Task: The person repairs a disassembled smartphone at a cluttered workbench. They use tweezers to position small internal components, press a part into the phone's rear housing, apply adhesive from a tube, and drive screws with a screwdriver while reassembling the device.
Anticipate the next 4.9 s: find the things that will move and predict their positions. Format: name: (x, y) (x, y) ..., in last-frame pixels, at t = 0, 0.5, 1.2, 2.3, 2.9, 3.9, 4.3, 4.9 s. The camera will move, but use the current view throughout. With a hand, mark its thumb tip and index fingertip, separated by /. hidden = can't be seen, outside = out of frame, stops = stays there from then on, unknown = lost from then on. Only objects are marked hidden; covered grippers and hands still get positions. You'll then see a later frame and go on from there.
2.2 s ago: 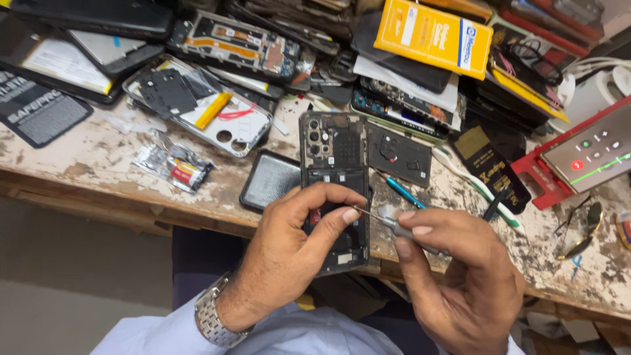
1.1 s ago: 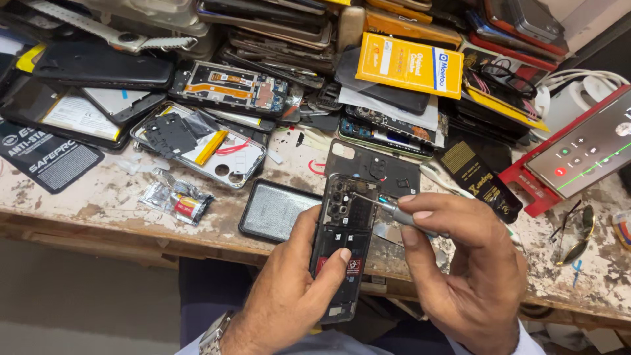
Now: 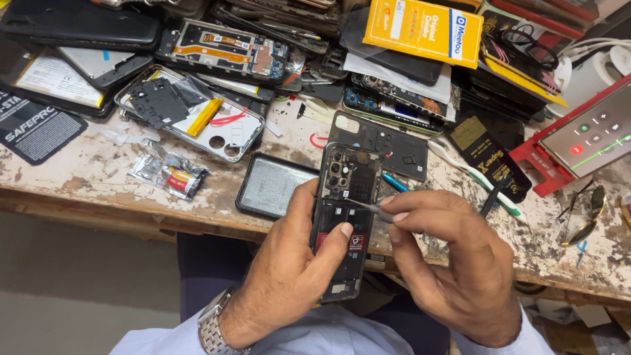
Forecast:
opened black smartphone with red battery labels: (344, 222) (345, 230) (345, 227) (334, 226) (319, 218) (325, 203) (329, 197) (310, 202)
silver precision screwdriver: (390, 215) (387, 219) (390, 218) hidden hidden (478, 145) (505, 144) (474, 147)
left hand: (345, 228)/(334, 185) (349, 236)/(337, 189) (346, 235)/(328, 183) (335, 234)/(321, 185) (319, 226)/(306, 175) (327, 206)/(323, 174) (327, 200)/(322, 165) (315, 200)/(298, 145)
right hand: (390, 229)/(406, 214) (403, 254)/(388, 215) (397, 247)/(394, 220) (445, 157)/(431, 145) (411, 149)/(404, 136) (471, 148)/(462, 108) (483, 138)/(516, 102) (463, 149)/(484, 136)

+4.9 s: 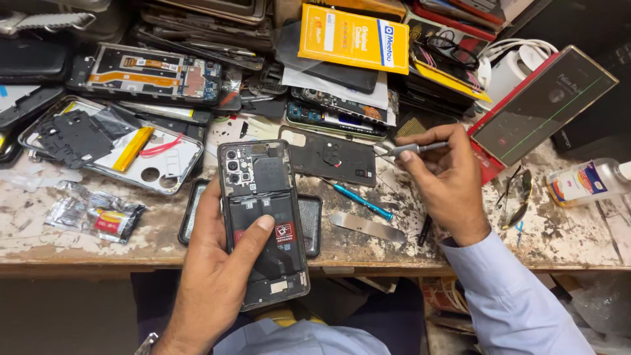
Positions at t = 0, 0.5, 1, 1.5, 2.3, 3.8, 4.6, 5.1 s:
opened black smartphone with red battery labels: (263, 223) (267, 223) (295, 228) (282, 224) (285, 224) (247, 211) (244, 204) (242, 201)
silver precision screwdriver: (414, 149) (411, 155) (387, 212) (378, 213) (383, 240) (370, 265) (363, 261) (407, 237)
left hand: (267, 220)/(246, 166) (282, 226)/(276, 184) (312, 242)/(327, 221) (308, 245)/(311, 228) (311, 245)/(310, 229) (276, 251)/(261, 177) (272, 247)/(255, 170) (277, 243)/(241, 157)
right hand: (405, 151)/(422, 138) (402, 156)/(420, 142) (402, 211)/(417, 196) (391, 213)/(406, 196) (385, 249)/(422, 232) (376, 274)/(405, 260) (367, 274)/(387, 261) (404, 240)/(441, 225)

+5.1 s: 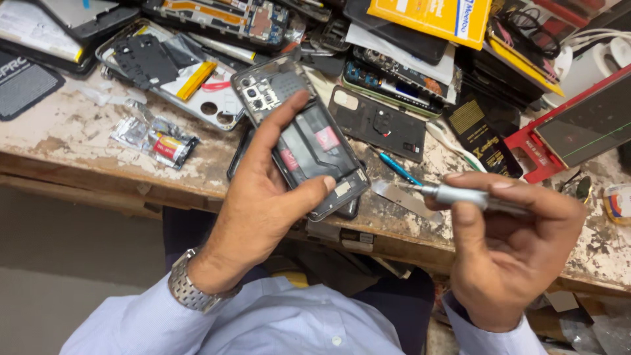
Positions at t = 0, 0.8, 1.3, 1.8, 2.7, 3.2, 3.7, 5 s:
opened black smartphone with red battery labels: (301, 137) (192, 106) (250, 132) (255, 127) (244, 128) (241, 125) (238, 127) (259, 180)
silver precision screwdriver: (463, 197) (328, 183) hidden hidden hidden hidden hidden hidden
left hand: (328, 183)/(305, 95) (251, 162)/(174, 64) (297, 193)/(237, 93) (305, 201)/(246, 98) (292, 203)/(240, 103) (289, 198)/(232, 96) (283, 202)/(230, 101) (311, 214)/(210, 155)
right hand: (460, 200)/(505, 189) (323, 191)/(341, 184) (332, 202)/(339, 158) (333, 203)/(340, 165) (319, 205)/(327, 166) (318, 200)/(323, 167) (311, 204)/(318, 167) (345, 226)/(331, 209)

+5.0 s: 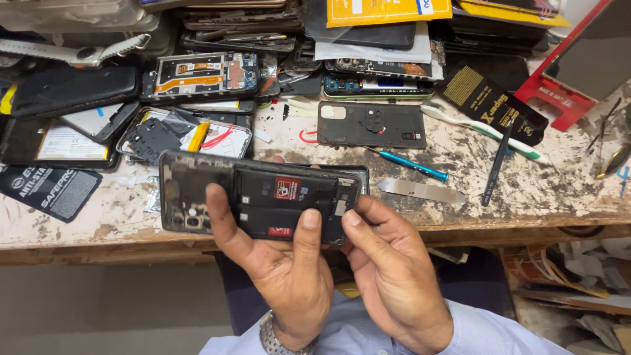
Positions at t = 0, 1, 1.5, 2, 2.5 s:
opened black smartphone with red battery labels: (259, 198) (229, 228) (250, 206) (262, 208) (371, 270)
left hand: (314, 215)/(211, 188) (296, 234)/(228, 224) (290, 222)/(215, 188) (302, 229)/(226, 184) (361, 274)/(360, 255)
right hand: (352, 218)/(336, 206) (327, 211)/(310, 206) (333, 227)/(323, 200) (345, 227)/(338, 193) (423, 223)/(419, 199)

